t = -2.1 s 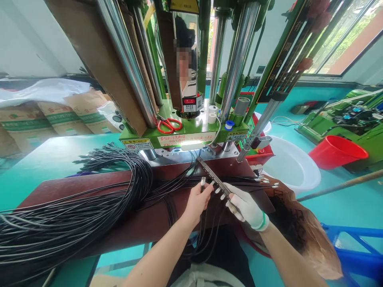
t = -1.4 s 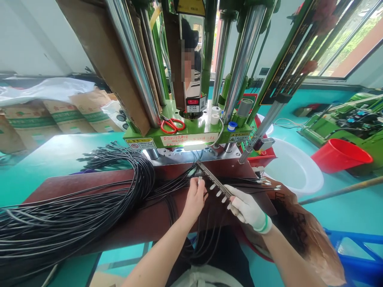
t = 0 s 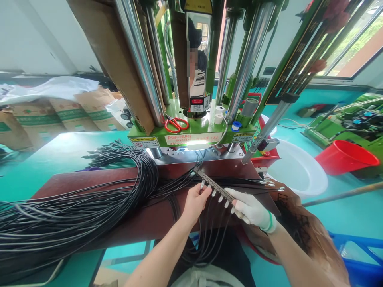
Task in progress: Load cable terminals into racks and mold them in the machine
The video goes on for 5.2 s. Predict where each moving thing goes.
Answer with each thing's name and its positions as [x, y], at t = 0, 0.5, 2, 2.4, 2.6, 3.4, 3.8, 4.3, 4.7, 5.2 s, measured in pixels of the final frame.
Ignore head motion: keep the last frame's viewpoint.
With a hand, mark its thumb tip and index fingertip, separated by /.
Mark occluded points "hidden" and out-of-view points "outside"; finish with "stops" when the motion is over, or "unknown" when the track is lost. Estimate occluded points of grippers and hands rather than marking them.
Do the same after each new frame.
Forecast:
metal terminal rack: [216, 187] [217, 188] [220, 200] stops
large bundle of black cables: [102, 211] [102, 211] [102, 211] [102, 211] [102, 211] [89, 205] [88, 199] [84, 197] [86, 195] [99, 203]
left hand: [213, 186]/[205, 194] [206, 185]/[204, 198] [220, 183]/[221, 173] [221, 185]/[223, 180] [207, 186]/[210, 179] [132, 197]/[138, 184] [121, 192]/[130, 180] [116, 190]/[124, 177] [116, 189]/[123, 177] [135, 196]/[136, 185]
right hand: [233, 199]/[225, 189] [234, 198]/[224, 189] [265, 177]/[257, 178] [273, 165]/[267, 167] [265, 174]/[262, 175] [201, 174]/[202, 175] [193, 172]/[189, 168] [154, 178]/[157, 175] [144, 183]/[151, 180] [162, 181]/[161, 178]

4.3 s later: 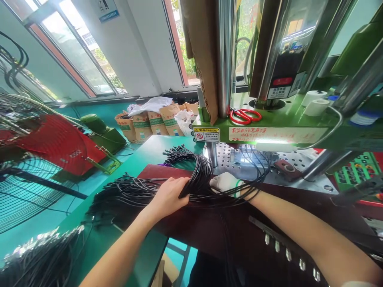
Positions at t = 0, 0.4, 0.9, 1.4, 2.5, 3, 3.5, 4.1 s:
large bundle of black cables: [169, 193] [170, 191] [173, 199] [189, 199] [189, 199] [162, 196] [161, 190] [171, 195]
left hand: [185, 193]/[191, 182] [185, 192]/[190, 182] [195, 201]/[197, 191] unknown
right hand: [211, 188]/[213, 186] [201, 190]/[206, 189] [218, 194]/[216, 189] [381, 242]/[362, 233] [304, 233]/[293, 220] [245, 206]/[246, 206] [221, 199]/[219, 201] [290, 209]/[287, 206]

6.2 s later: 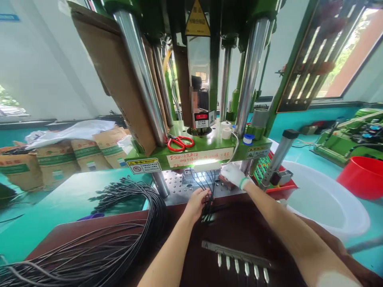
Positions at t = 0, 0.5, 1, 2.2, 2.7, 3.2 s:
small bunch of black cables with terminals: [241, 279] [241, 279] [241, 279] [241, 279] [241, 279] outside
small bunch of black cables with molded ends: [207, 196] [205, 193] [220, 203] [83, 203] [106, 199] hidden
left hand: [210, 191]/[209, 190] [207, 185]/[208, 186] [222, 195]/[227, 193] [91, 193]/[98, 193] [119, 187]/[120, 197] outside

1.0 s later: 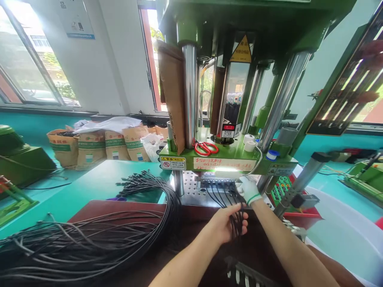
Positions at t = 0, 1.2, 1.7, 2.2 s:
small bunch of black cables with molded ends: [235, 214] [118, 185] [134, 186] hidden
left hand: [239, 206]/[243, 206] [124, 178]/[129, 180] [145, 178]/[144, 187] outside

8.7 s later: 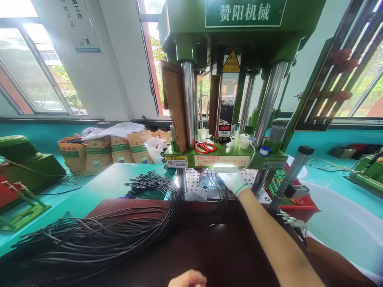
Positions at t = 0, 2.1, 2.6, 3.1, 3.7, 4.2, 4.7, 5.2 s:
small bunch of black cables with terminals: [219, 194] [223, 208] stops
small bunch of black cables with terminals: [278, 218] [278, 218] [278, 218] [278, 218] [270, 211] [289, 228] [285, 264] [276, 264]
right hand: [221, 175]/[221, 180] outside outside outside outside/[323, 275] [294, 261]/[272, 233] [257, 249]/[245, 244] [277, 217]/[260, 205]

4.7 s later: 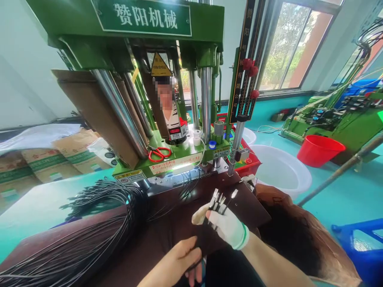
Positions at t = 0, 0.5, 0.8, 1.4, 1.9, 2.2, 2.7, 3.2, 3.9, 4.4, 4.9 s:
metal terminal rack: hidden hidden hidden [210, 171] [219, 194] [217, 188] [219, 188] [221, 187] [214, 190] stops
small bunch of black cables with terminals: [209, 223] [215, 223] [218, 226] [200, 209] [205, 212] [215, 213] [215, 212] [206, 211] [209, 212] [205, 213] [204, 213]
left hand: [204, 246]/[203, 255] [221, 218]/[221, 227] [226, 210]/[224, 214] [205, 193]/[205, 199] [213, 200]/[210, 207] [224, 208]/[220, 215] [224, 209]/[223, 214] [214, 197]/[215, 205] [219, 206]/[217, 213] [215, 204]/[213, 209] [214, 205]/[213, 209]
right hand: [209, 213]/[200, 213] [225, 180]/[213, 176] [212, 201]/[200, 194] [214, 177]/[210, 172] [231, 206]/[228, 205] [230, 199]/[222, 200] [230, 202]/[224, 194] [231, 201]/[226, 194] [227, 205]/[221, 197] stops

